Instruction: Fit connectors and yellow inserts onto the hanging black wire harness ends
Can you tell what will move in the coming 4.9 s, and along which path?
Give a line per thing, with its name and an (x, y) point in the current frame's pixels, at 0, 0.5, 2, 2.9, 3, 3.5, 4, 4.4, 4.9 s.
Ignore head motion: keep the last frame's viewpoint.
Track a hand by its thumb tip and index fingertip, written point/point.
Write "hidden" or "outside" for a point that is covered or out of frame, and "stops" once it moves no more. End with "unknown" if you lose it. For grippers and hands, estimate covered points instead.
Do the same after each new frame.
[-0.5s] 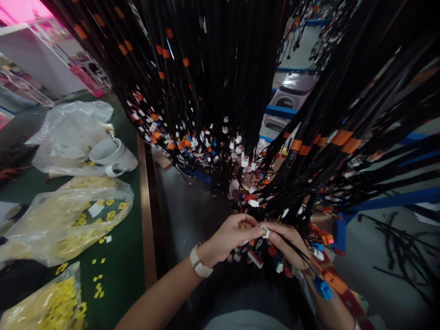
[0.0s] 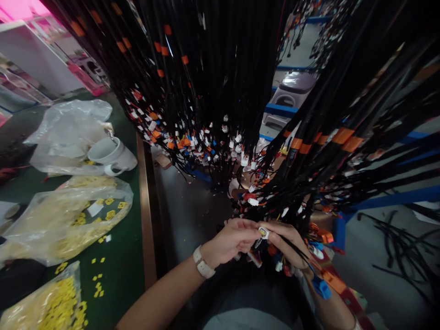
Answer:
small white connector on black wire: (263, 233) (263, 234) (239, 218) (243, 236) (242, 236) hidden hidden hidden hidden
small blue connector on black wire: (321, 288) hidden hidden (318, 288) (315, 291) (297, 291) (282, 290) stops
small orange connector on black wire: (333, 281) hidden hidden (340, 295) (338, 303) (317, 311) (298, 306) (295, 304) (299, 301)
small yellow insert: hidden hidden hidden (233, 226) (236, 226) (250, 224) (252, 221) (256, 223) (261, 225)
left hand: (265, 235)/(262, 236) (265, 237)/(261, 237) (237, 209)/(238, 211) (244, 213)/(247, 212) (245, 214)/(248, 215) (250, 219)/(252, 219) (252, 221)/(253, 223) (257, 223)/(255, 226) (260, 226)/(259, 228)

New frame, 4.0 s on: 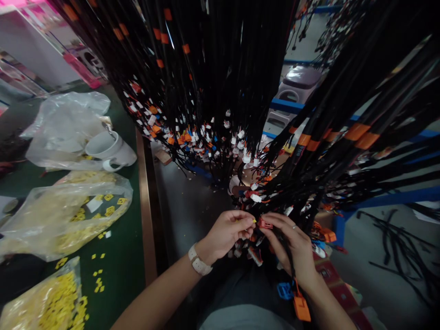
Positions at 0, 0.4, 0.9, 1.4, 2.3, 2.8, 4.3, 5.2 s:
small blue connector on black wire: (285, 291) (283, 289) (286, 289) (286, 288) (290, 287) (291, 286) (353, 230) (256, 224)
small orange connector on black wire: (301, 307) (298, 305) (302, 301) (302, 301) (307, 301) (309, 299) (394, 302) (298, 251)
small yellow insert: (254, 220) (259, 222) (264, 223) (266, 225) (265, 228) hidden hidden hidden
left hand: (255, 220)/(255, 222) (260, 222)/(258, 225) (263, 225)/(262, 226) (263, 226)/(262, 228) (266, 230)/(265, 234) (270, 231)/(267, 230) (253, 221)/(257, 223) (259, 229)/(260, 223)
right hand: (266, 229)/(261, 220) (265, 228)/(265, 226) (264, 228)/(271, 232) (264, 229)/(270, 232) (264, 231)/(272, 233) (265, 231)/(274, 235) (332, 243)/(292, 237) (258, 231)/(254, 228)

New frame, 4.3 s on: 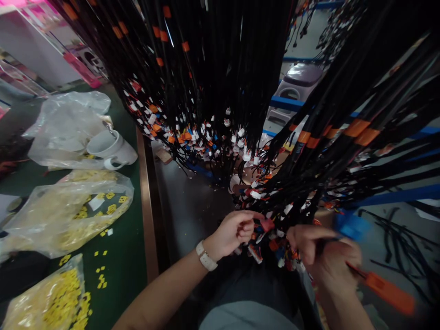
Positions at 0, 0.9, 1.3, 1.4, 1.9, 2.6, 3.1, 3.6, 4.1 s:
small blue connector on black wire: (352, 225) (256, 221) (264, 219) (266, 218) (260, 222) (257, 226) (258, 226) stops
small orange connector on black wire: (392, 295) (297, 247) (307, 246) (311, 245) (299, 252) (292, 259) (291, 261) (290, 262) (297, 264)
small yellow insert: hidden hidden (242, 213) (245, 214) (248, 217) (253, 222) (256, 225) (256, 227) (256, 228)
left hand: (253, 219)/(257, 220) (259, 226)/(260, 221) (250, 216)/(256, 208) (250, 214)/(256, 208) (249, 213)/(252, 212) (256, 223)/(254, 221) (259, 226)/(256, 225) (260, 228)/(254, 225) (259, 232)/(260, 235)
right hand: (332, 238)/(291, 233) (258, 228)/(254, 225) (265, 224)/(261, 221) (266, 224)/(262, 221) (261, 228)/(257, 223) (259, 232)/(254, 225) stops

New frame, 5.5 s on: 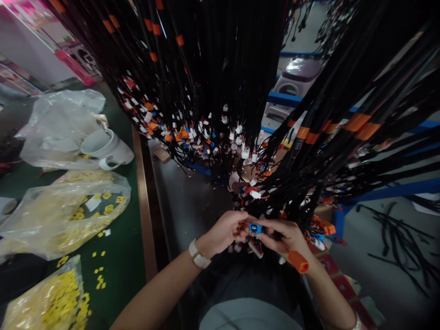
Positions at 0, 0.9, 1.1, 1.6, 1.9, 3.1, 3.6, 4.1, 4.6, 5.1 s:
small blue connector on black wire: (255, 228) hidden hidden (251, 218) (251, 219) (250, 244) stops
small orange connector on black wire: (298, 261) (255, 216) (253, 215) (257, 211) (256, 211) (256, 218) (257, 219) (257, 220) (258, 221) (255, 224)
small yellow insert: hidden hidden hidden (236, 215) (236, 218) (249, 215) (253, 218) (254, 220) (255, 221) hidden
left hand: (250, 216)/(256, 224) (257, 223)/(259, 215) (255, 219)/(259, 212) (243, 208)/(250, 200) (243, 206)/(244, 202) (251, 214)/(250, 213) (255, 221)/(253, 219) (257, 222)/(253, 221) (256, 225)/(255, 225) (258, 227)/(254, 226)
right hand: (258, 233)/(252, 224) (255, 223)/(248, 201) (253, 226)/(248, 213) (259, 218)/(250, 210) (258, 218)/(251, 215) (259, 225)/(253, 218) (259, 226)/(252, 217) (258, 226)/(251, 215) stops

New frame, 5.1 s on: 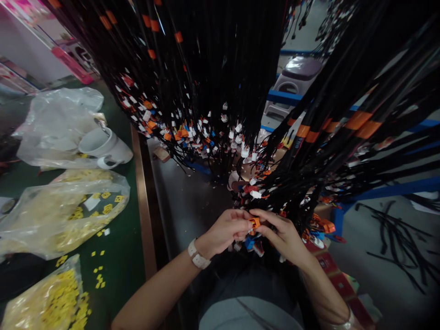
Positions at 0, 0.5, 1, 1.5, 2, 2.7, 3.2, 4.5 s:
small orange connector on black wire: (255, 223) (253, 224) (253, 223) (253, 219) (246, 238) (246, 238) (246, 238) hidden
black harness bunch with large blue and orange connectors: hidden hidden hidden hidden hidden (293, 261) (283, 283) (261, 283)
left hand: (257, 226)/(253, 225) (256, 226)/(250, 224) (253, 227)/(249, 224) (255, 218)/(251, 223) (243, 201)/(238, 215) (240, 200)/(234, 212) (242, 207)/(236, 214) (258, 233)/(262, 247)

